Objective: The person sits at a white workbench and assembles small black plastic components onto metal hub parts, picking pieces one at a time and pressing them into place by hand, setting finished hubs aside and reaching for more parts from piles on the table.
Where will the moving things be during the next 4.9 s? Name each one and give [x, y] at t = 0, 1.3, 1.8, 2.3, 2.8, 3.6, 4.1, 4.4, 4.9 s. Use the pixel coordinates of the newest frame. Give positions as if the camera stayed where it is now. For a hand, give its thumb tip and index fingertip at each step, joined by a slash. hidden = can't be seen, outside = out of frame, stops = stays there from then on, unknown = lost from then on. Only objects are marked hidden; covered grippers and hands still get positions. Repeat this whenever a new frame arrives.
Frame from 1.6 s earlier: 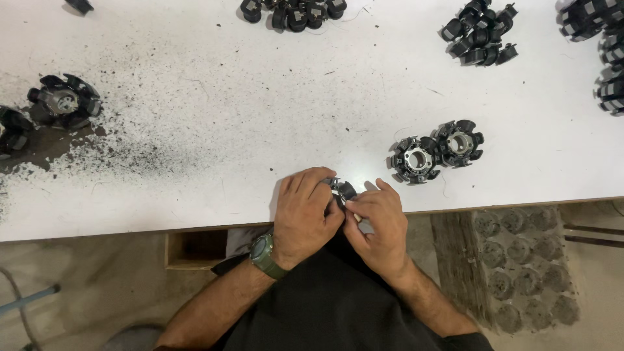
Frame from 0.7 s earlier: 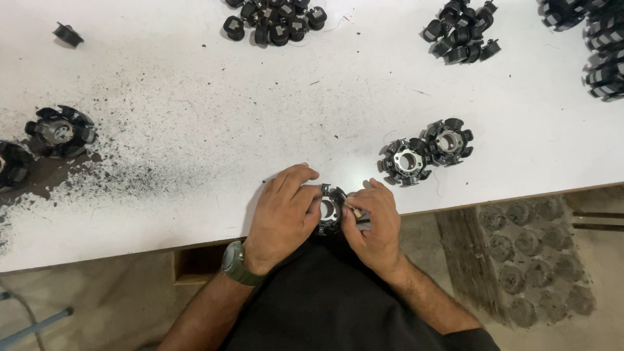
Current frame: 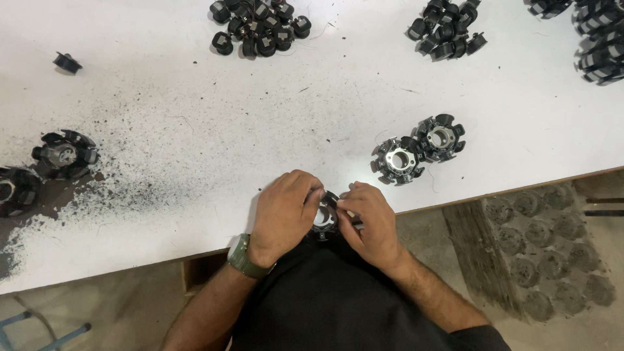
small blade with taped handle: [348, 213] [349, 214] [345, 212] [340, 213] [391, 188] [504, 178] [516, 173] [510, 156] [464, 159]
black stator with metal hub: [321, 214] [323, 211] [327, 212] [331, 211] [339, 207] [442, 146] [613, 52] stops
black stator with metal hub: [399, 160] [399, 160] [399, 160] [399, 160] [399, 160] [450, 153] hidden hidden hidden
black stator with metal hub: [439, 137] [439, 137] [439, 137] [439, 137] [439, 137] [449, 162] hidden hidden hidden
black stator with metal hub: [65, 155] [65, 155] [65, 155] [65, 155] [65, 155] [65, 155] [65, 155] [65, 155] [158, 155]
left hand: [319, 192]/[316, 191] [314, 200]/[313, 193] [316, 204]/[316, 193] [316, 210]/[316, 200] [355, 230]/[330, 176] [463, 171]/[475, 116] [431, 216]/[447, 179] [224, 205]/[206, 174] [191, 200]/[119, 136]
right hand: [338, 213]/[341, 203] [336, 214]/[341, 205] [335, 214]/[339, 205] [336, 218]/[338, 208] [386, 193]/[397, 187] [501, 183]/[517, 182] [515, 178]/[527, 177] [505, 166]/[516, 164] [466, 167]/[479, 162]

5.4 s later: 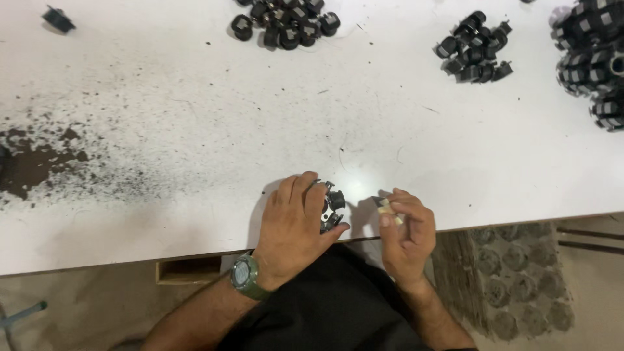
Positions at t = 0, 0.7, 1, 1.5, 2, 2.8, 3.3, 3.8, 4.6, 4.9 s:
small blade with taped handle: [386, 208] [356, 227] [354, 229] [356, 228] [354, 228] [355, 232] [346, 232] [396, 206] [443, 188] [443, 197]
black stator with metal hub: [320, 206] [327, 215] [326, 215] [329, 217] [329, 217] [334, 222] [332, 224] [374, 197] [454, 161] [454, 161]
black stator with metal hub: outside outside outside outside outside outside outside outside [191, 135] [277, 129]
black stator with metal hub: outside outside outside outside outside outside outside outside [129, 182] [225, 188]
left hand: [344, 232]/[322, 185] [331, 217]/[328, 203] [330, 218]/[330, 207] [330, 216]/[325, 213] [327, 214]/[322, 206] [326, 213]/[328, 202] [321, 222]/[322, 213] [263, 187]/[239, 169] [163, 204]/[77, 127] [251, 227]/[216, 143]
right hand: [386, 215]/[395, 206] [347, 225]/[354, 218] [345, 227]/[349, 218] [347, 226]/[353, 219] [346, 229]/[350, 220] [345, 227]/[350, 221] [338, 230]/[346, 225] [385, 199]/[391, 193] [438, 189]/[447, 187] [437, 197]/[448, 194]

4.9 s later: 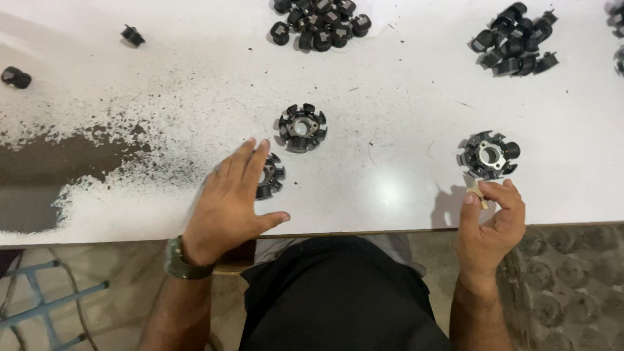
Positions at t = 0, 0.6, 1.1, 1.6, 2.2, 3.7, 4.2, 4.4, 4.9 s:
small blade with taped handle: [477, 193] [427, 207] [388, 222] [383, 220] [382, 219] [389, 215] [386, 211] [386, 210] [380, 223]
black stator with metal hub: [261, 175] [358, 205] [367, 203] [364, 206] [363, 207] [366, 211] stops
left hand: [284, 215]/[255, 137] [378, 225]/[358, 165] [364, 211]/[364, 191] [356, 210]/[356, 197] [363, 209]/[359, 201] [356, 204]/[356, 194] [355, 212]/[356, 203] [365, 211]/[364, 203] [352, 207]/[352, 197]
right hand: [470, 193]/[482, 189] [423, 211]/[434, 205] [378, 220]/[385, 210] [373, 217]/[379, 209] [374, 217]/[377, 205] [379, 211]/[383, 202] [376, 211]/[383, 201] [377, 211]/[384, 201] [371, 224]/[377, 213]

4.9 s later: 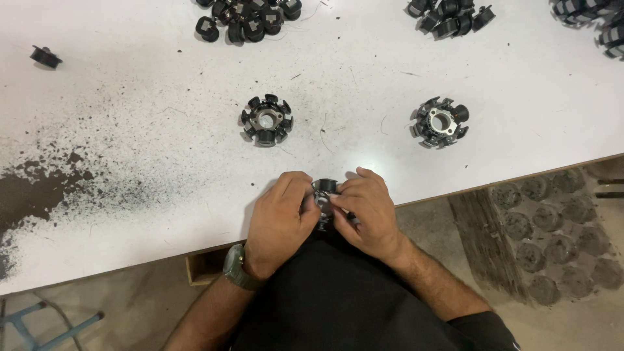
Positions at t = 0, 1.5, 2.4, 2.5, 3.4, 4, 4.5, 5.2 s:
small blade with taped handle: [341, 208] [383, 176] [353, 204] [352, 200] [350, 206] [346, 205] [345, 205] [351, 198]
black stator with metal hub: [266, 120] [270, 119] [321, 206] stops
black stator with metal hub: [324, 204] [393, 131] stops
left hand: [310, 196]/[308, 187] [260, 148]/[290, 88] [325, 197]/[314, 193] [308, 194]/[299, 187] [324, 200]/[320, 191] [326, 199]/[321, 194] [323, 198]/[317, 195] [313, 193]/[312, 183]
right hand: [333, 210]/[335, 199] [379, 177]/[384, 170] [344, 202]/[348, 194] [343, 198]/[346, 189] [341, 206]/[345, 197] [340, 206]/[340, 196] [338, 206]/[339, 199] [343, 196]/[346, 188]

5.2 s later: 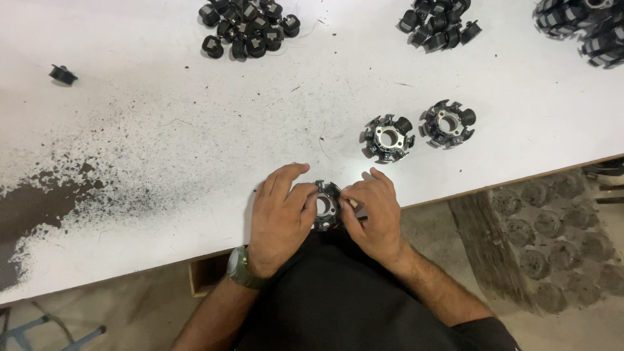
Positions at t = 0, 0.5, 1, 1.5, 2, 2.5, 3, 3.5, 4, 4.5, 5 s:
small blade with taped handle: [350, 202] [350, 202] [347, 210] [346, 209] [352, 206] [350, 202] [353, 203] [351, 202] [340, 209] [338, 213] [362, 204]
left hand: [314, 198]/[312, 188] [316, 204]/[315, 194] [315, 195]/[314, 189] [311, 199]/[309, 194] [286, 213]/[278, 197] [307, 204]/[306, 194] [322, 210]/[320, 191] [280, 204]/[265, 181] [313, 203]/[309, 197] [315, 204]/[310, 201] [320, 204]/[302, 188]
right hand: [343, 201]/[344, 192] [341, 202]/[343, 193] [338, 211]/[341, 204] [337, 207]/[341, 200] [342, 204]/[345, 199] [341, 200]/[345, 192] [344, 200]/[348, 193] [343, 202]/[347, 195] [332, 208]/[335, 201] [330, 211]/[333, 205] [353, 202]/[357, 198]

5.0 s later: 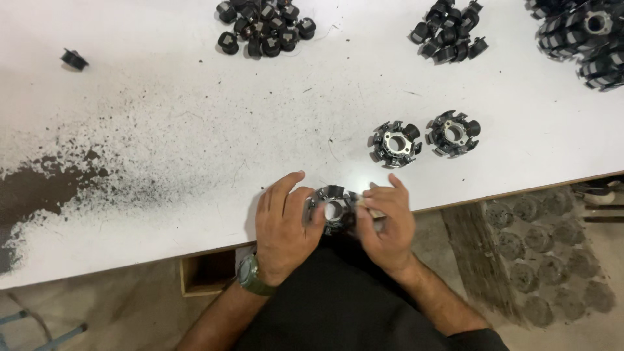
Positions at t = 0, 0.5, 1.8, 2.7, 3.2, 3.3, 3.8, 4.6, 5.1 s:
small blade with taped handle: [369, 207] [468, 170] [466, 181] [385, 154] [375, 155] [374, 156] [378, 159] [380, 160] [373, 170]
black stator with metal hub: [332, 210] [376, 186] [593, 60] stops
small black plastic bobbin: [74, 59] [74, 59] [74, 59] [74, 59] [146, 48] [203, 75] [284, 143] stops
small black plastic bobbin: hidden hidden hidden [279, 161] [279, 161] [279, 161] [279, 161] [279, 161] [312, 191]
small black plastic bobbin: [228, 43] [228, 43] [228, 43] [228, 43] [228, 43] [228, 43] [228, 43] [269, 131] [271, 129]
left hand: [327, 204]/[311, 188] [393, 211]/[392, 159] [447, 145]/[455, 114] outside [180, 57]/[171, 41] [239, 93]/[225, 71] [246, 71]/[242, 47] [271, 157]/[270, 130] [313, 200]/[310, 179]
right hand: [359, 205]/[365, 200] [463, 172]/[476, 170] [462, 186]/[474, 184] [392, 158]/[388, 153] [381, 161]/[378, 155] [381, 163]/[378, 156] [384, 168]/[380, 162] [385, 169]/[383, 163] [380, 182]/[375, 173]

